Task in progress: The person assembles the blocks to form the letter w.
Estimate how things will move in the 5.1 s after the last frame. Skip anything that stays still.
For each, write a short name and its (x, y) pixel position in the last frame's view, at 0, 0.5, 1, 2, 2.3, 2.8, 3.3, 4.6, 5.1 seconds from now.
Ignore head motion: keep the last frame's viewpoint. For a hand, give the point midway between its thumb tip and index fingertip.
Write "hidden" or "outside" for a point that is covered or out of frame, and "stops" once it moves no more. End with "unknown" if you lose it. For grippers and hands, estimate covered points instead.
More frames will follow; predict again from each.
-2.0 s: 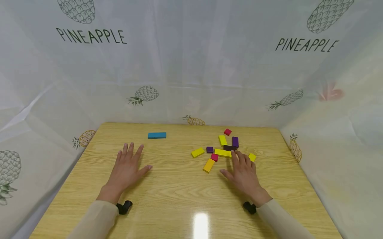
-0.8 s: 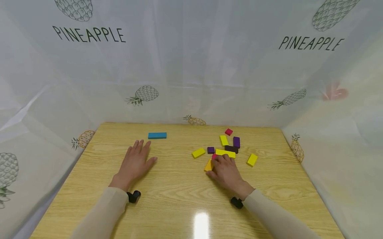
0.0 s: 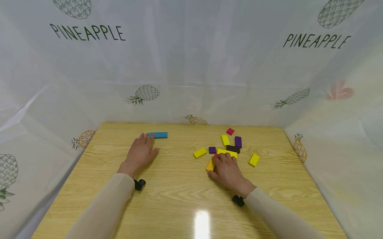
long blue block: (158, 135) (158, 135) (160, 135) (161, 151) (162, 153) (162, 153) (162, 157) (171, 171) (170, 171)

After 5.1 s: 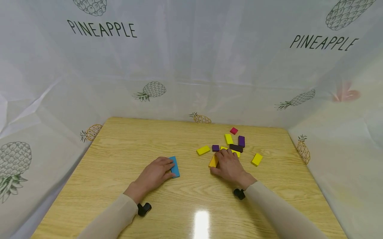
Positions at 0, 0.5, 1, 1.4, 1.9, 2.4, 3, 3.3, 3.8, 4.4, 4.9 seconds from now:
orange block: (214, 161) (212, 161) (207, 158) (201, 155) (194, 151) (182, 148) (172, 147) (171, 148) stops
right hand: (214, 165) (214, 164) (209, 160) (203, 157) (195, 152) (183, 149) (172, 149) stops

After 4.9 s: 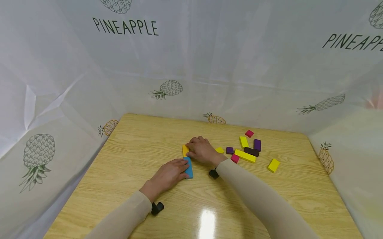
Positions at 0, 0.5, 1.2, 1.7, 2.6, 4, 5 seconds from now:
pink square block: (235, 159) (235, 159) (235, 159) (235, 159) (236, 159) (220, 167) (199, 180)
left hand: (189, 173) (189, 168) (190, 165) stops
right hand: (186, 151) (187, 151) (200, 150) (218, 150) (237, 159) (224, 170) (201, 183)

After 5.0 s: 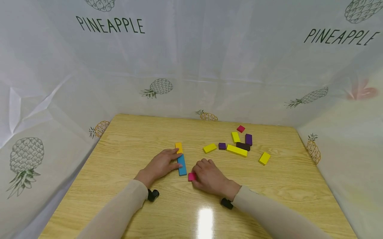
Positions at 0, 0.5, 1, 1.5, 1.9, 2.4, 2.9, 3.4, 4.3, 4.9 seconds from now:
short yellow block: (209, 148) (209, 148) (209, 148) (209, 148) (209, 148) (209, 148) (208, 148) (209, 149) (205, 154) (201, 165)
right hand: (194, 179) (193, 179) (193, 180) (192, 178) (203, 160) (212, 150) (212, 152) (213, 153) (209, 158) (205, 169)

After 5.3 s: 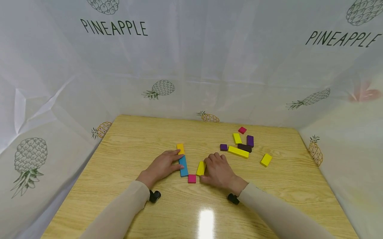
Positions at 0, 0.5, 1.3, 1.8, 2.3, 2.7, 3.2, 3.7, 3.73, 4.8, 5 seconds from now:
short yellow block: (266, 160) (266, 160) (266, 160) (266, 160) (266, 160) (266, 160) (266, 160) (266, 159) (266, 159) (261, 154) (257, 152)
right hand: (204, 172) (204, 172) (203, 172) (205, 165) (224, 158) (245, 151) (265, 157) (271, 162) (271, 162) (267, 158) (264, 157)

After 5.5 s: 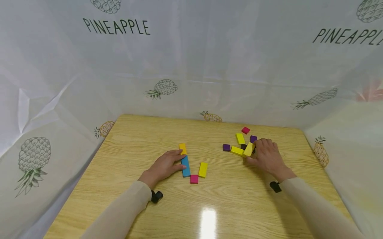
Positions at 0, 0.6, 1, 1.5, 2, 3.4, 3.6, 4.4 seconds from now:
short yellow block: (249, 149) (230, 147) (216, 147) (208, 150) (206, 152) (205, 156) stops
right hand: (255, 154) (235, 150) (221, 151) (212, 154) (210, 152) (208, 157) (208, 157) (224, 149)

